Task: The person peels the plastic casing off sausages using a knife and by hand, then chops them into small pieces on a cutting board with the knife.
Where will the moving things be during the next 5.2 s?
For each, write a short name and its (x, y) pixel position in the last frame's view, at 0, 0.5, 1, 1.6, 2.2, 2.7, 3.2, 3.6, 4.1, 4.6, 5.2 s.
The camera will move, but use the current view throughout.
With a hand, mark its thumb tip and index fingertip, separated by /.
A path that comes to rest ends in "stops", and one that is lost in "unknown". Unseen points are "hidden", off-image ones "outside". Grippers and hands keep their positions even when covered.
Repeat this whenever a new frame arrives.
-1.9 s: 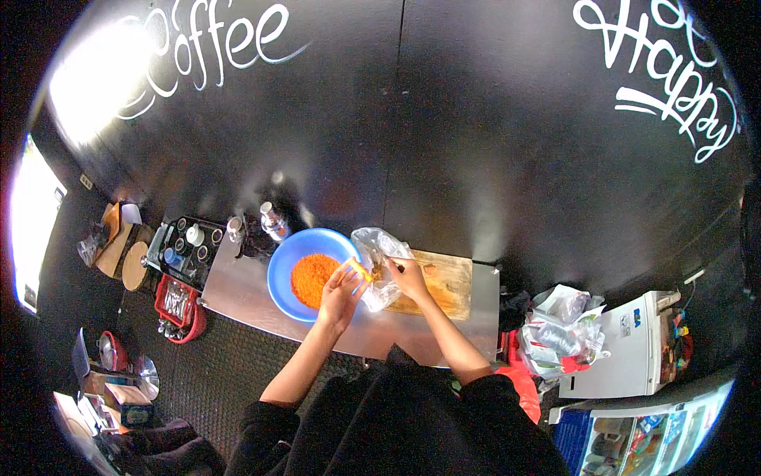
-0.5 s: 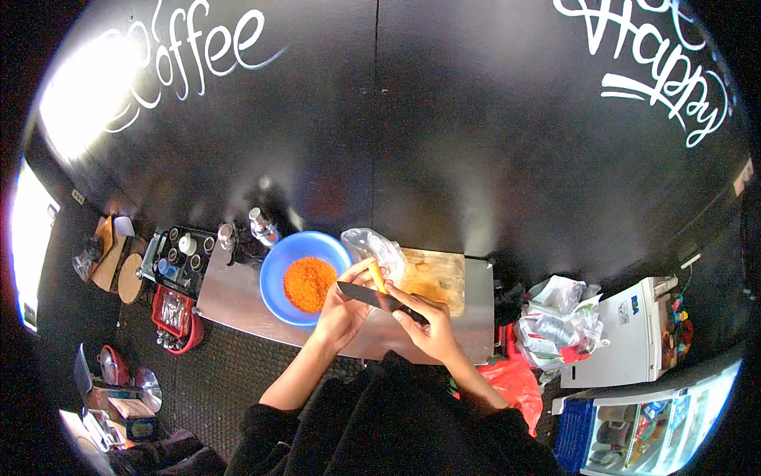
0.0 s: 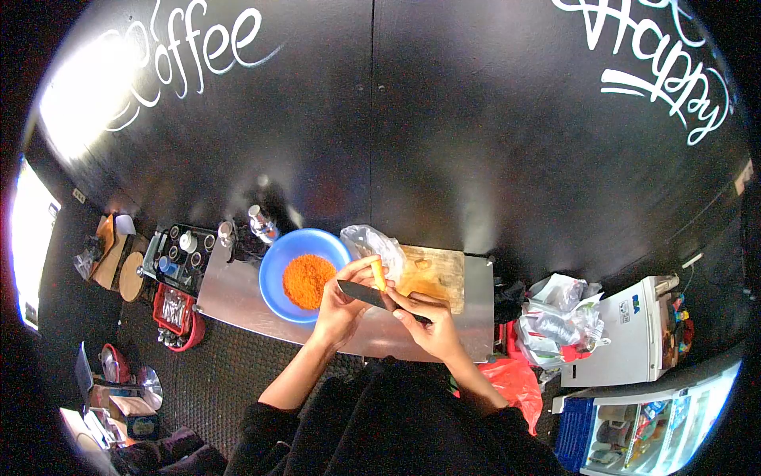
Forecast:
black-handled kitchen knife: (380, 299) (390, 276) (394, 282) (384, 300) (383, 295) (390, 282) (385, 301) (384, 311) (385, 300) (381, 315) (389, 320)
small orange sausage: (379, 276) (378, 268) (378, 268) (382, 272) (383, 270) (379, 272) (382, 275) (385, 283) (382, 278) (380, 287) (387, 291)
left hand: (381, 297)/(374, 259) (380, 279)/(374, 247) (380, 281)/(379, 247) (376, 282)/(380, 255) (380, 281)/(380, 254) (380, 285)/(375, 257) (375, 286)/(378, 258) (377, 296)/(385, 268) (373, 297)/(383, 268) (373, 297)/(381, 270) (382, 308)/(391, 276)
right hand: (396, 315)/(391, 291) (405, 292)/(389, 280) (410, 291)/(389, 290) (404, 311)/(399, 281) (404, 312)/(398, 284) (407, 297)/(395, 292) (406, 312)/(397, 285) (408, 321)/(393, 298) (397, 314)/(395, 287) (404, 327)/(391, 302) (409, 331)/(398, 305)

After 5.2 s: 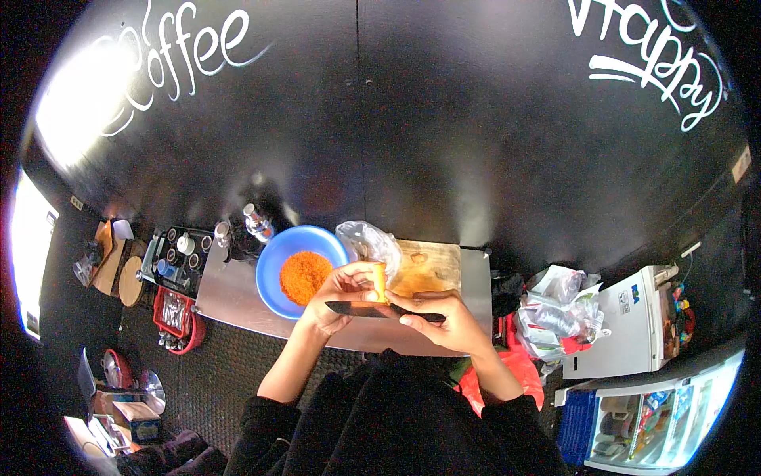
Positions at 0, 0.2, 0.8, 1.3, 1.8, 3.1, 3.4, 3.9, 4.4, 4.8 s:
black-handled kitchen knife: (382, 311) (379, 308) (383, 290) (374, 292) (377, 276) (371, 248) (365, 232) (370, 226) (366, 285) (368, 294)
small orange sausage: (379, 282) (378, 281) (377, 270) (377, 268) (370, 260) (355, 268) (360, 263) (358, 262) (369, 273) (372, 279)
left hand: (375, 298)/(383, 266) (374, 296)/(380, 266) (372, 285)/(377, 260) (363, 278)/(378, 259) (367, 279)/(369, 249) (349, 275)/(352, 268) (352, 268)/(360, 260) (352, 268)/(360, 256) (359, 285)/(372, 264) (366, 296)/(373, 276)
right hand: (402, 321)/(391, 295) (400, 320)/(390, 294) (392, 311)/(392, 284) (394, 307)/(386, 281) (383, 292)/(381, 269) (368, 259)/(374, 256) (368, 243)/(377, 245) (377, 242)/(378, 220) (383, 299)/(377, 267) (386, 306)/(377, 284)

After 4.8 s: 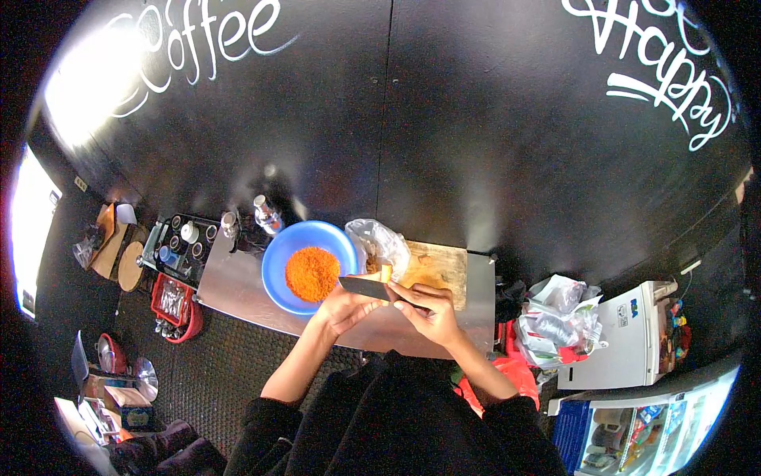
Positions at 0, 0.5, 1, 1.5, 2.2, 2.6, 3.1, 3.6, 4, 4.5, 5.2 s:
black-handled kitchen knife: (383, 292) (400, 291) (387, 291) (382, 281) (380, 278) (378, 282) (387, 274) (373, 278) (376, 277) (377, 262) (373, 270)
left hand: (380, 294)/(387, 274) (382, 286)/(392, 277) (384, 298)/(388, 270) (381, 292)/(383, 284) (373, 282)/(376, 258) (372, 283)/(379, 266) (374, 279)/(377, 258) (373, 283)/(375, 257) (375, 284)/(375, 254) (380, 286)/(383, 270) (378, 281)/(382, 265)
right hand: (400, 304)/(393, 282) (407, 297)/(399, 281) (402, 305)/(399, 277) (393, 295)/(395, 272) (392, 291)/(386, 268) (392, 300)/(387, 273) (395, 283)/(382, 271) (389, 293)/(385, 261) (390, 292)/(388, 260) (391, 278)/(389, 250) (389, 285)/(389, 253)

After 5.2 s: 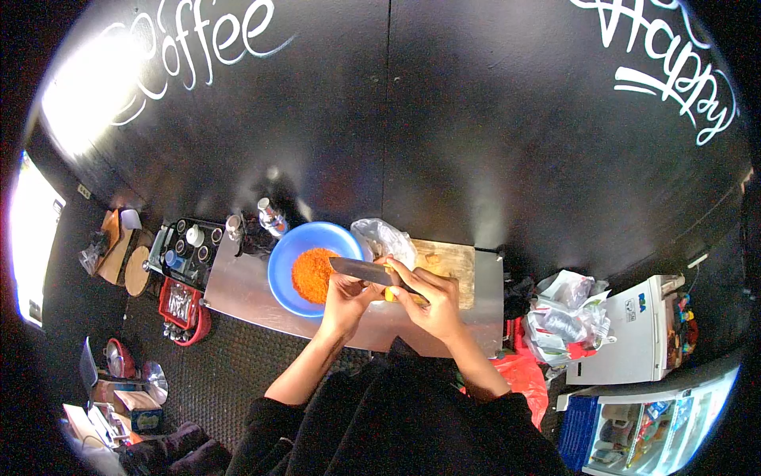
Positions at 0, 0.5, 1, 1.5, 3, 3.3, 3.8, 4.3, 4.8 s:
black-handled kitchen knife: (379, 275) (378, 274) (379, 271) (381, 247) (389, 236) (391, 231) (381, 247) (391, 253) (390, 243)
small orange sausage: (390, 286) (385, 276) (387, 277) (387, 267) (375, 258) (376, 259) (377, 261) (377, 273) (377, 270)
left hand: (384, 285)/(388, 269) (380, 275)/(383, 258) (383, 279)/(385, 260) (383, 262)/(386, 254) (382, 265)/(376, 252) (378, 263)/(376, 251) (373, 265)/(376, 253) (371, 275)/(373, 265) (372, 270)/(374, 262)
right hand: (396, 290)/(395, 258) (395, 287)/(393, 253) (394, 286)/(393, 253) (391, 262)/(389, 245) (381, 255)/(384, 257) (383, 251)/(387, 251) (388, 264)/(395, 255) (394, 264)/(394, 266) (390, 260)/(399, 267)

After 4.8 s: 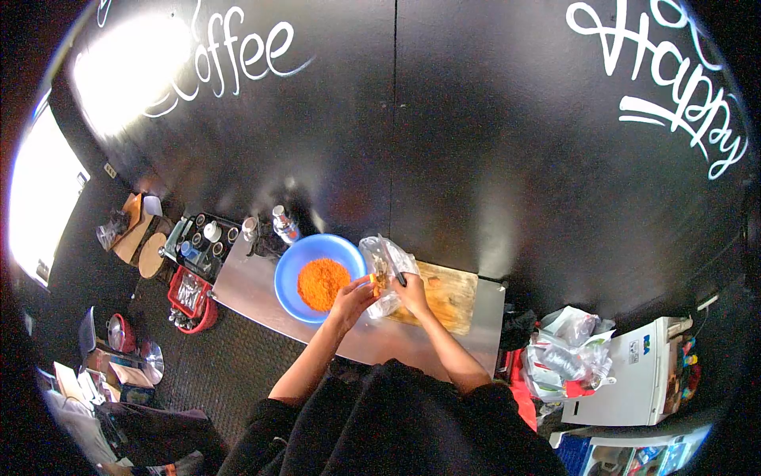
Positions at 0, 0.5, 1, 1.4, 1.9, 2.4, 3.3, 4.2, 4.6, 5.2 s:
black-handled kitchen knife: (391, 262) (394, 261) (430, 270) (433, 295) (455, 303) (449, 305) (437, 294) (417, 274) (406, 252) (389, 260)
small orange sausage: (375, 286) (387, 274) (408, 270) (439, 283) (456, 303) (452, 306) (442, 300) (421, 295) (394, 274) (371, 265)
left hand: (369, 285)/(373, 278) (380, 277)/(386, 265) (402, 272)/(410, 252) (427, 299)/(442, 269) (447, 314)/(460, 287) (445, 313)/(456, 288) (435, 308)/(446, 282) (421, 289)/(418, 289) (391, 277)/(395, 260) (364, 269)/(371, 258)
right hand: (389, 278)/(398, 285) (394, 277)/(400, 271) (442, 280)/(448, 257) (445, 311)/(454, 277) (464, 321)/(478, 290) (459, 323)/(472, 294) (450, 311)/(463, 286) (428, 292)/(434, 271) (415, 266)/(410, 269) (383, 270)/(391, 273)

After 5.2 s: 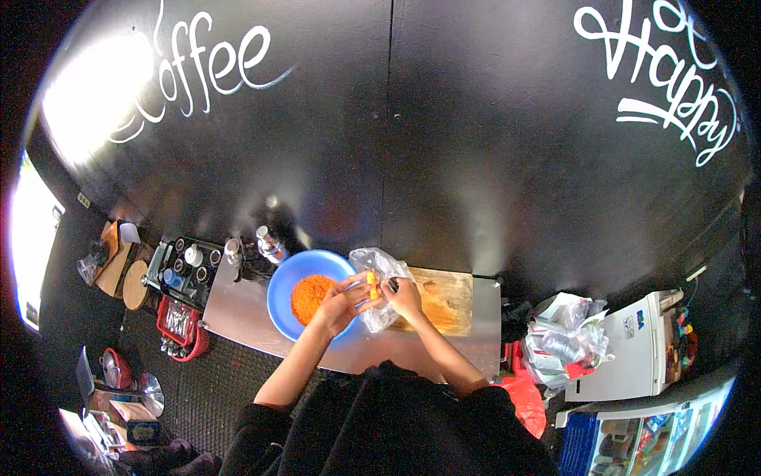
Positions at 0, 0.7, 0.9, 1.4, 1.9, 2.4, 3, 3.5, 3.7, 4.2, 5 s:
black-handled kitchen knife: (385, 273) (404, 289) (409, 309) (438, 320) (434, 316) (447, 306) (437, 279) (381, 266) (407, 263) (460, 280) (448, 302)
small orange sausage: (372, 284) (389, 285) (411, 290) (435, 299) (439, 299) (433, 312) (424, 300) (409, 301) (403, 299) (429, 302) (434, 318)
left hand: (365, 289)/(371, 276) (380, 289)/(381, 271) (404, 295)/(408, 272) (425, 296)/(430, 278) (432, 302)/(435, 281) (426, 309)/(431, 288) (416, 304)/(421, 283) (402, 307)/(408, 283) (399, 309)/(401, 279) (422, 310)/(413, 285) (422, 313)/(431, 302)
right hand: (381, 283)/(388, 285) (413, 298)/(412, 273) (423, 322)/(422, 295) (452, 330)/(452, 304) (448, 332)/(450, 311) (464, 313)/(453, 321) (445, 295)/(440, 289) (392, 289)/(395, 287) (403, 276)/(406, 273) (434, 313)/(436, 301) (458, 320)/(460, 289)

